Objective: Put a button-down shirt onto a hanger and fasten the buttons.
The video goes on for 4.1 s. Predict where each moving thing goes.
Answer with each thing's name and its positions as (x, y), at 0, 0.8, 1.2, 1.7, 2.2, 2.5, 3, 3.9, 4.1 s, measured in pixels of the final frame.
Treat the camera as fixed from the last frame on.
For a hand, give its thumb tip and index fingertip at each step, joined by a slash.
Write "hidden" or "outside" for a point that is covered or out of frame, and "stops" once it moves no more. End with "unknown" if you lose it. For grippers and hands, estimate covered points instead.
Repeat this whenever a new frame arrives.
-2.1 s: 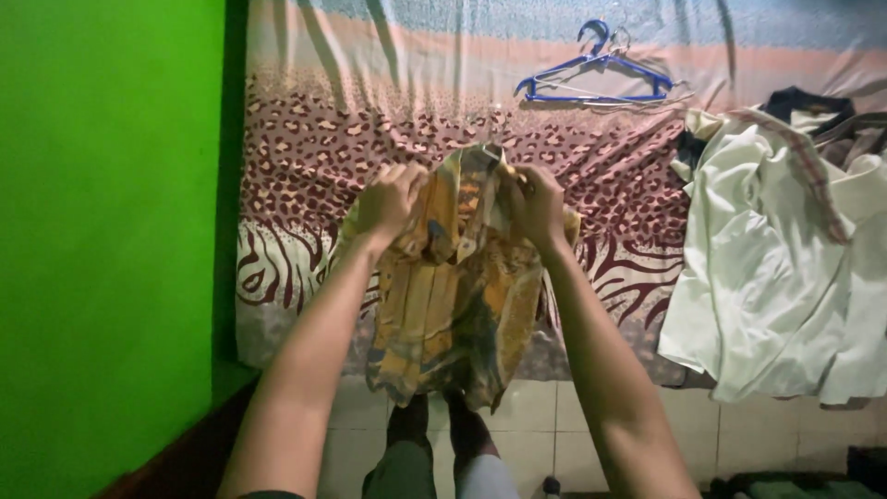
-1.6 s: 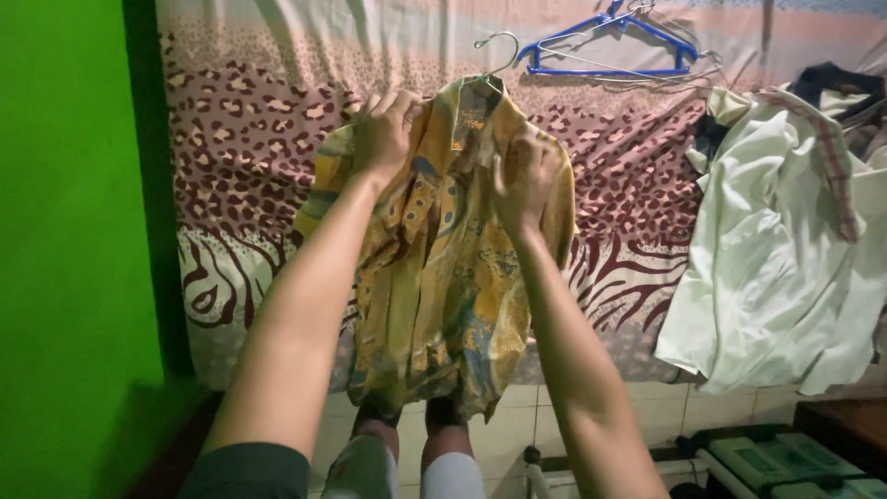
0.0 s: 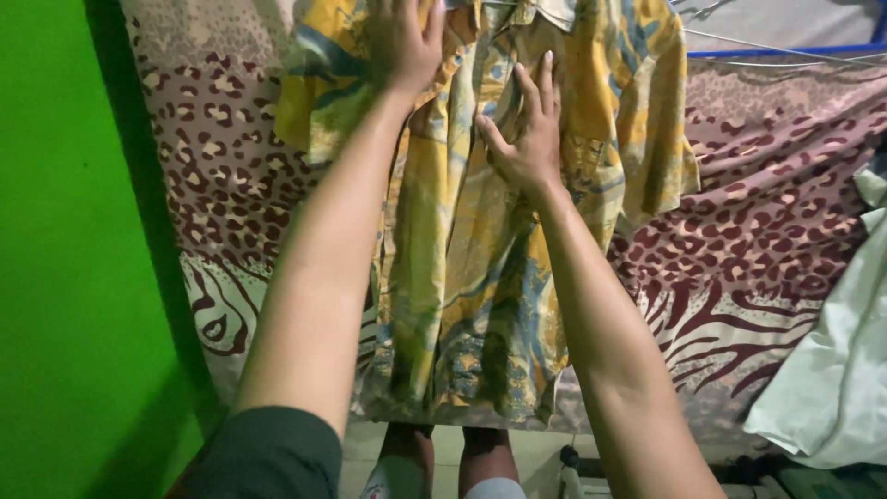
yellow and blue patterned shirt on a wire hanger: (478, 194) (492, 199) (489, 194) (493, 193) (495, 201) (497, 198) stops
left hand: (439, 15)/outside (492, 70)/(478, 60) (479, 68)/(467, 67) (503, 71)/(504, 75) (499, 76)/(502, 72) (502, 71)/(506, 72) (504, 76)/(507, 78) stops
right hand: (476, 121)/(518, 64) (505, 96)/(524, 93) (530, 94)/(530, 75) (543, 103)/(531, 75) (534, 94)/(529, 90) (526, 90)/(546, 75) (530, 79)/(542, 80) (524, 73)/(529, 71) (530, 77)/(533, 70)

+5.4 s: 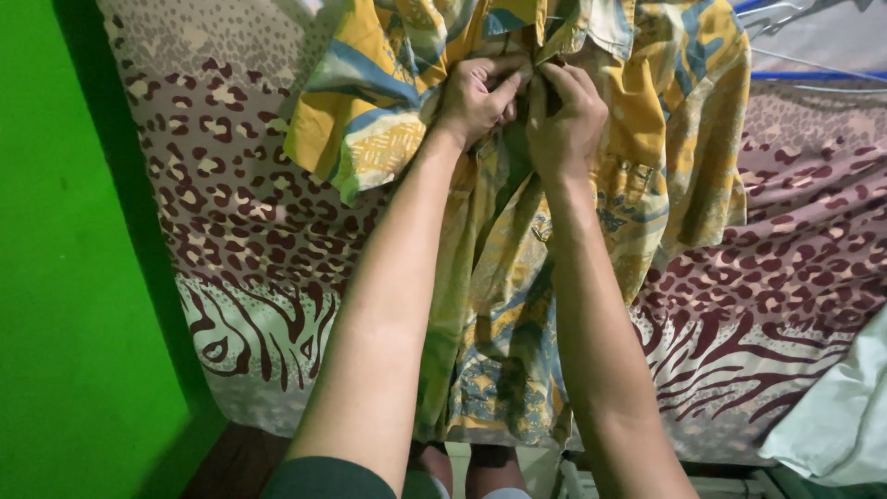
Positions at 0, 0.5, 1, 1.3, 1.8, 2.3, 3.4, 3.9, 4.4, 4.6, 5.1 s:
yellow and blue patterned shirt on a wire hanger: (516, 201) (513, 201) (515, 201) (514, 201) (514, 200) (516, 194) (516, 193) (516, 178) (516, 167) stops
left hand: (523, 75)/(532, 61) (525, 72)/(532, 70) (528, 74)/(536, 68) (529, 76)/(535, 67) (524, 75)/(529, 66) (537, 64)/(534, 67) (527, 70)/(529, 61) (530, 53)/(533, 56) (500, 100)/(498, 94) (505, 114)/(500, 101) (531, 110)/(527, 112)
right hand: (536, 77)/(542, 62) (546, 82)/(543, 84) (553, 84)/(549, 89) (548, 84)/(545, 87) (537, 74)/(546, 67) (535, 84)/(546, 66) (536, 107)/(549, 85) (529, 144)/(543, 129) (541, 137)/(551, 117) (534, 127)/(552, 114) (549, 117)/(554, 113)

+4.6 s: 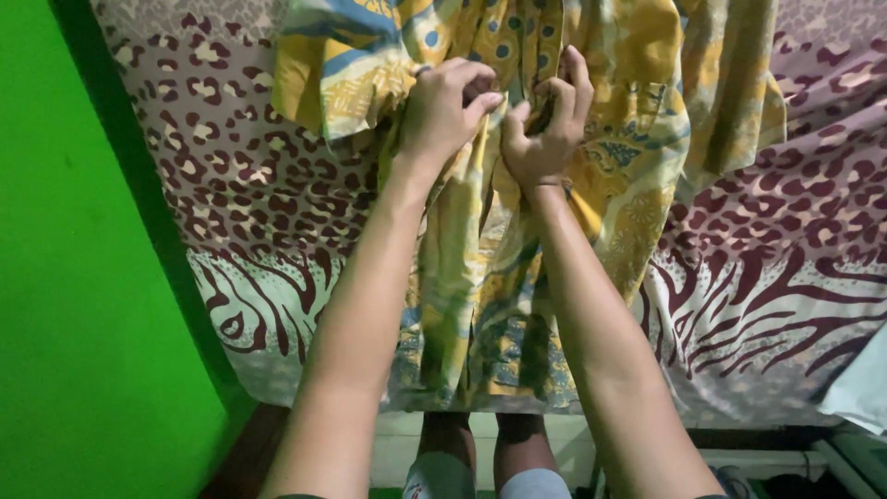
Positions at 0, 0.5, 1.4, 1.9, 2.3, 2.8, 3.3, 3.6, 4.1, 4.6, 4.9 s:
left hand: (498, 91)/(492, 78) (523, 84)/(520, 86) (497, 94)/(500, 88) (500, 99)/(502, 90) (503, 98)/(503, 89) (500, 94)/(505, 91) (505, 98)/(506, 95) (507, 99)/(506, 96) (508, 105)/(508, 98) stops
right hand: (528, 101)/(545, 85) (543, 89)/(548, 84) (526, 102)/(531, 111) (521, 102)/(521, 104) (520, 101)/(525, 99) (523, 99)/(523, 98) (528, 98)/(524, 101) (525, 100)/(525, 103) (518, 107)/(523, 101) stops

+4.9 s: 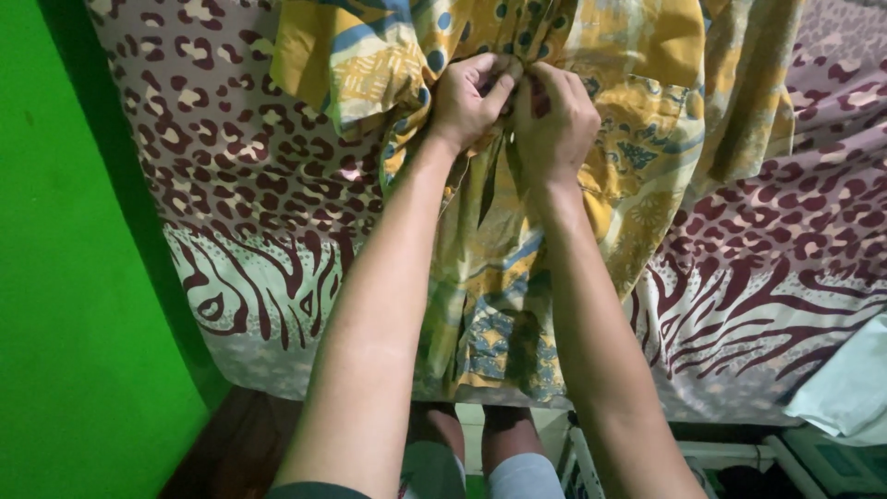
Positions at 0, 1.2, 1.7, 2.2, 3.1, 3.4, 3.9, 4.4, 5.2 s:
left hand: (514, 77)/(519, 68) (518, 71)/(521, 77) (521, 72)/(524, 71) (516, 71)/(521, 70) (492, 150)/(482, 136) (494, 139)/(486, 137) (531, 143)/(523, 145) (518, 143)/(514, 143) (518, 147)/(515, 147)
right hand: (526, 74)/(534, 65) (552, 81)/(549, 85) (536, 88)/(544, 83) (543, 115)/(547, 97) (522, 154)/(526, 135) (554, 143)/(555, 135) (539, 149)/(549, 147) (548, 150)/(553, 152) (533, 154)/(546, 155)

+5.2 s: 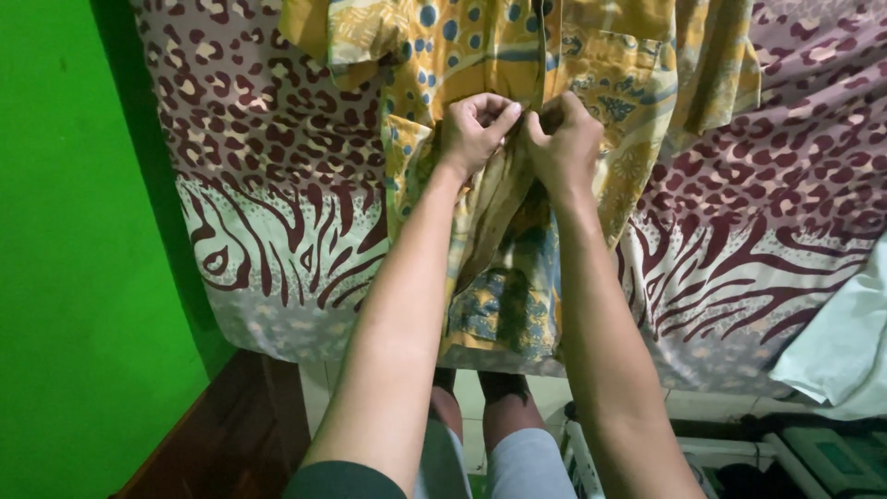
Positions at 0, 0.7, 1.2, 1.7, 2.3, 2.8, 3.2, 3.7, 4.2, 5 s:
left hand: (517, 107)/(514, 109) (519, 110)/(514, 113) (519, 111)/(516, 115) (516, 115)/(513, 120) (508, 103)/(519, 78) (520, 106)/(530, 86) (522, 109)/(526, 98) (500, 104)/(500, 93) (480, 153)/(479, 144) (480, 160)/(458, 114)
right hand: (531, 112)/(544, 113) (532, 114)/(543, 116) (532, 116)/(534, 109) (523, 124)/(529, 108) (518, 115)/(528, 100) (527, 115)/(533, 106) (531, 110)/(536, 108) (527, 120)/(534, 115) (525, 152)/(533, 154) (516, 161)/(523, 161)

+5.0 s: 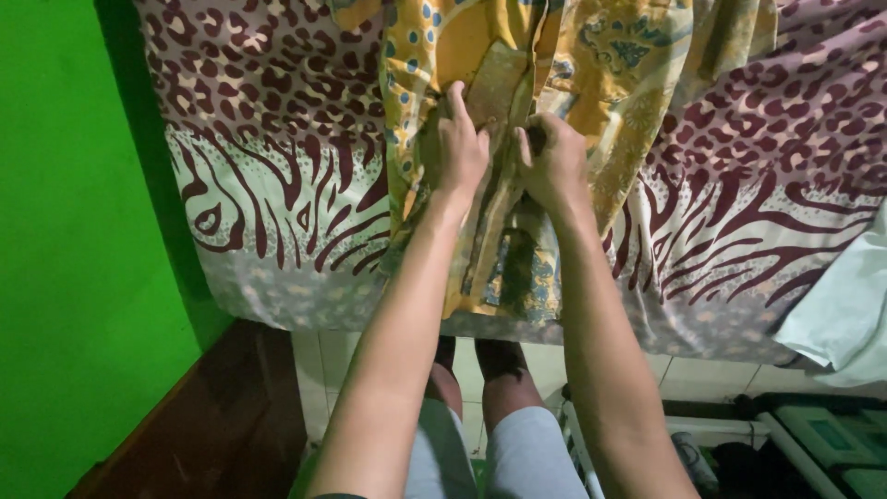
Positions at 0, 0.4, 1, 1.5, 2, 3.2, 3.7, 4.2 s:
yellow and blue patterned shirt on a wire hanger: (524, 69) (522, 73) (526, 77) (526, 80) (524, 82) (521, 91) (519, 91) (533, 92)
left hand: (481, 132)/(458, 84) (495, 125)/(481, 117) (498, 128)/(495, 130) (499, 135)/(502, 131) (496, 138)/(499, 130) (500, 131)/(499, 130) (506, 134)/(511, 124) (496, 145)/(496, 112)

